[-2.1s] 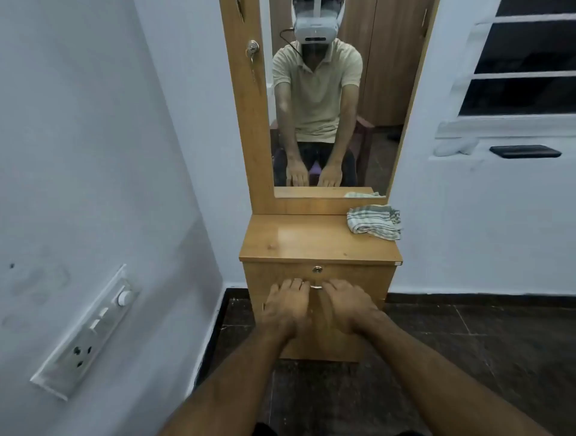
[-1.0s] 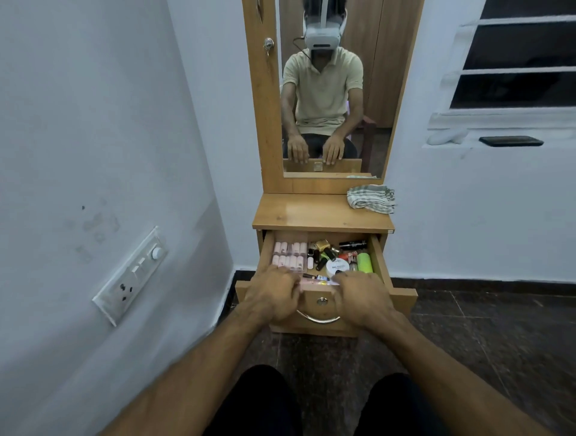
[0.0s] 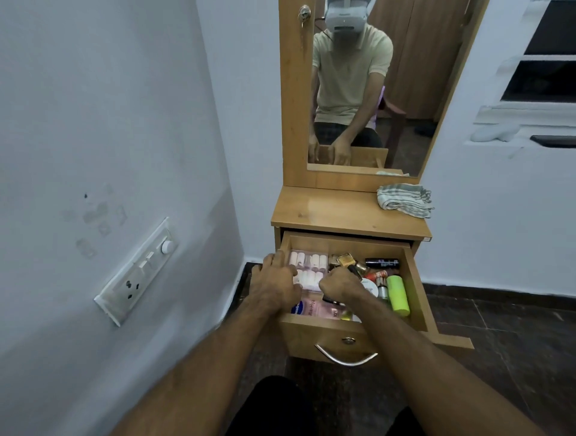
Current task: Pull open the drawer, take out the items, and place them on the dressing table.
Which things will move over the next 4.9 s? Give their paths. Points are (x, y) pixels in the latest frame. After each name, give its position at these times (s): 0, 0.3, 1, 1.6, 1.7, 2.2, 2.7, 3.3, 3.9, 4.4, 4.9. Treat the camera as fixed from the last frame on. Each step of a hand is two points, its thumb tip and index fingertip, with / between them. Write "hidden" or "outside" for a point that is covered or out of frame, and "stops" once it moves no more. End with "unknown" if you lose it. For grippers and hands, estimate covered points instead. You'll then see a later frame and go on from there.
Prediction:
clear case of pink tubes: (308, 270) (306, 270) (310, 254) (303, 208) (302, 207) (298, 195) (307, 197) stops
pink Vaseline tube: (317, 309) (317, 309) (317, 309) (317, 309) (317, 309) (317, 309) (307, 306) (307, 204) (288, 182) stops
left hand: (301, 288)/(296, 272) (298, 294)/(288, 269) (292, 256)/(287, 254) (290, 214)/(285, 205) (286, 213)/(283, 204) (288, 199)/(280, 191) (292, 240)/(283, 228) (283, 208)/(293, 201) (283, 192)/(272, 174) (304, 244)/(297, 228) (303, 277)/(311, 262)
right hand: (326, 288)/(326, 290) (318, 287)/(324, 288) (324, 268)/(327, 274) (313, 209)/(320, 212) (312, 210)/(316, 214) (310, 196)/(315, 200) (307, 314)/(305, 302) (309, 200)/(309, 191) (290, 179)/(294, 168) (330, 239)/(323, 236) (330, 288)/(320, 276)

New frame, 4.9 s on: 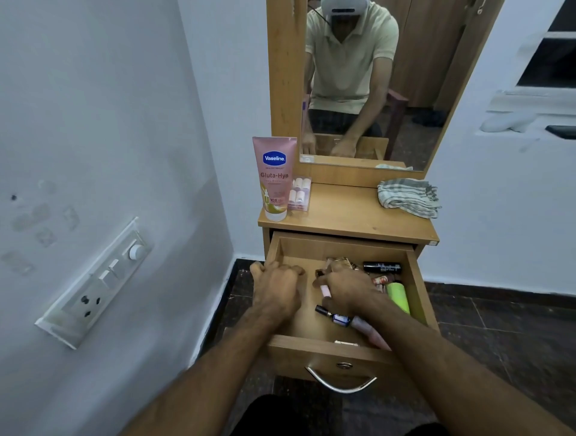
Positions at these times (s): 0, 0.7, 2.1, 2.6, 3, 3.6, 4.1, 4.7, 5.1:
dark nail polish with white cap: (323, 285) (317, 263) (322, 183) stops
yellow nail polish with black cap: (340, 265) (340, 265) (340, 265) (340, 265) (342, 266) (332, 245) (347, 199) (342, 186) (342, 186)
left hand: (293, 285)/(302, 268) (313, 276)/(312, 270) (318, 264)/(317, 242) (318, 273)/(319, 256) (319, 274)/(323, 257) (324, 255)/(326, 245) (324, 264)/(320, 240) (316, 270)/(323, 253) (314, 273)/(321, 254)
right hand: (324, 297)/(313, 283) (316, 263)/(318, 257) (321, 183)/(324, 172) (339, 244)/(348, 246) (348, 277)/(353, 272) (334, 249)/(335, 234) (346, 204)/(347, 198) (337, 228)/(338, 225) (332, 271)/(334, 268)

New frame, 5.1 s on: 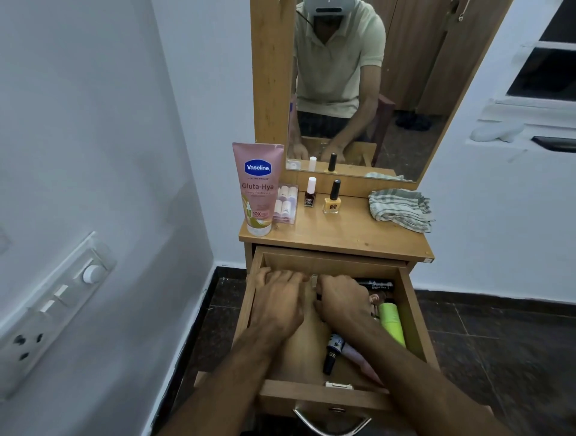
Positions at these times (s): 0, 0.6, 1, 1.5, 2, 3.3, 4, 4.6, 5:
beige nail polish with black cap: (317, 286) (330, 282) (328, 257) (339, 211) (342, 205) stops
green nail polish with black cap: (335, 305) (335, 305) (335, 305) (335, 305) (335, 303) (348, 226) (349, 215) stops
pinkish glitter polish with metallic cap: (345, 287) (345, 287) (345, 287) (345, 287) (345, 287) (345, 287) (341, 284) (323, 227) (313, 213)
left hand: (301, 293)/(308, 272) (319, 294)/(321, 284) (316, 277)/(314, 254) (313, 284)/(315, 268) (308, 294)/(316, 281) (311, 287)/(313, 275) (310, 291)/(313, 278) (294, 282)/(297, 264) (296, 281)/(299, 262)
right hand: (320, 290)/(322, 285) (333, 274)/(329, 260) (328, 266)/(329, 254) (340, 217)/(342, 205) (335, 302)/(328, 288) (347, 225)/(347, 212) (348, 285)/(344, 281) (315, 233)/(326, 216) (308, 216)/(319, 202)

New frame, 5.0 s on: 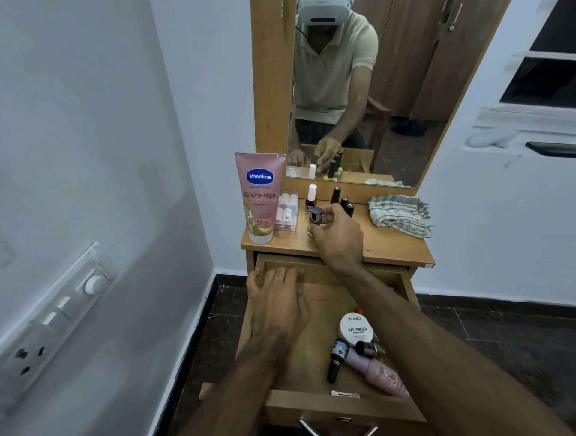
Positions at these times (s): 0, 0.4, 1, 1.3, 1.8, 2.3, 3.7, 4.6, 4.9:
black nail polish with blue label: (337, 360) (337, 360) (336, 362) (337, 312) (316, 230) stops
round white jar: (356, 329) (356, 329) (356, 329) (356, 329) (356, 329) (356, 329) (374, 236) stops
bronze glitter polish with metallic cap: (367, 349) (367, 349) (367, 349) (367, 349) (367, 349) (367, 349) (367, 349) (342, 300) (338, 292)
left hand: (299, 289)/(301, 269) (301, 293)/(305, 275) (310, 304)/(317, 293) (297, 289)/(302, 274) (309, 298)/(312, 279) (320, 310)/(325, 295) (317, 310)/(322, 297) (337, 312)/(330, 302) (332, 305)/(332, 300)
right hand: (309, 224)/(320, 210) (313, 226)/(325, 209) (348, 357)/(320, 345) (331, 321)/(321, 307) (312, 232)/(316, 220) (340, 308)/(351, 300) (374, 252)/(376, 233) (345, 301)/(343, 281) (339, 293)/(342, 277)

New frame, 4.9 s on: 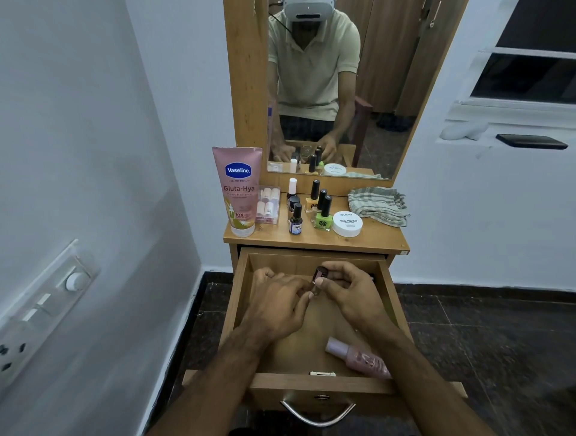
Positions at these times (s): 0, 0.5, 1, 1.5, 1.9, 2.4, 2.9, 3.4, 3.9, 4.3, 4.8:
bronze glitter polish with metallic cap: (318, 280) (316, 224) (309, 221) stops
silver glitter polish with metallic cap: (356, 315) (356, 315) (356, 315) (356, 315) (345, 307) (331, 297) (319, 287) (321, 278) (324, 230) (320, 228) (320, 228)
left hand: (312, 292)/(313, 288) (307, 283)/(305, 269) (305, 289)/(304, 276) (306, 294)/(305, 283) (304, 296)/(306, 286) (307, 300)/(307, 288) (317, 298)/(313, 295) (314, 290)/(314, 287) (312, 288)/(308, 278) stops
right hand: (319, 281)/(322, 265) (312, 228)/(322, 212) (305, 223)/(317, 216) (332, 239)/(335, 235) (349, 301)/(345, 289) (336, 307)/(333, 291) (324, 292)/(323, 272) (320, 291)/(323, 263) (322, 235)/(328, 223) (331, 233)/(338, 226) (347, 288)/(356, 282)

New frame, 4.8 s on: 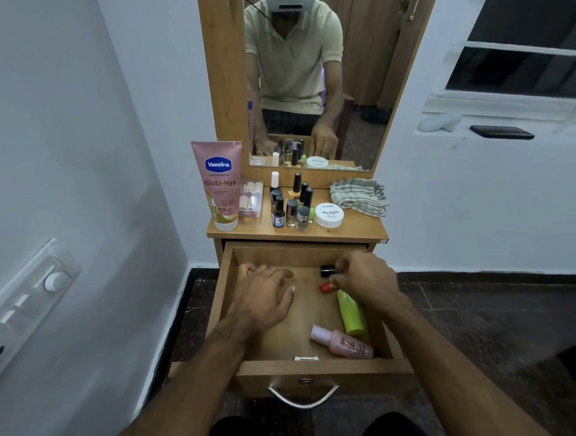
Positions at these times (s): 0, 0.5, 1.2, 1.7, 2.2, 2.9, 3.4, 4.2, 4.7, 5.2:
lime green bottle: (350, 312) (332, 297) (306, 265) (325, 168) (313, 178) stops
pink bottle with pale cap: (343, 343) (343, 343) (343, 343) (343, 343) (343, 343) (330, 311) (256, 195) (253, 204) stops
small red lip balm tube: (328, 287) (328, 287) (328, 287) (328, 287) (328, 287) (328, 287) (328, 287) (328, 287) (328, 287) (306, 276)
left hand: (295, 286)/(293, 272) (294, 287)/(294, 271) (307, 287)/(305, 270) (291, 287)/(295, 269) (284, 286)/(292, 270) (278, 284)/(284, 272) (273, 272)/(267, 247) (277, 275)/(272, 249) (284, 284)/(276, 253) (292, 293)/(292, 269)
right hand: (330, 277)/(339, 270) (335, 307)/(338, 283) (307, 278)/(313, 252) (323, 177)/(338, 156) (330, 183)/(341, 166) (312, 307)/(315, 303) (252, 194)/(256, 177) (246, 197)/(247, 174) (326, 285)/(320, 282) (308, 282)/(303, 276)

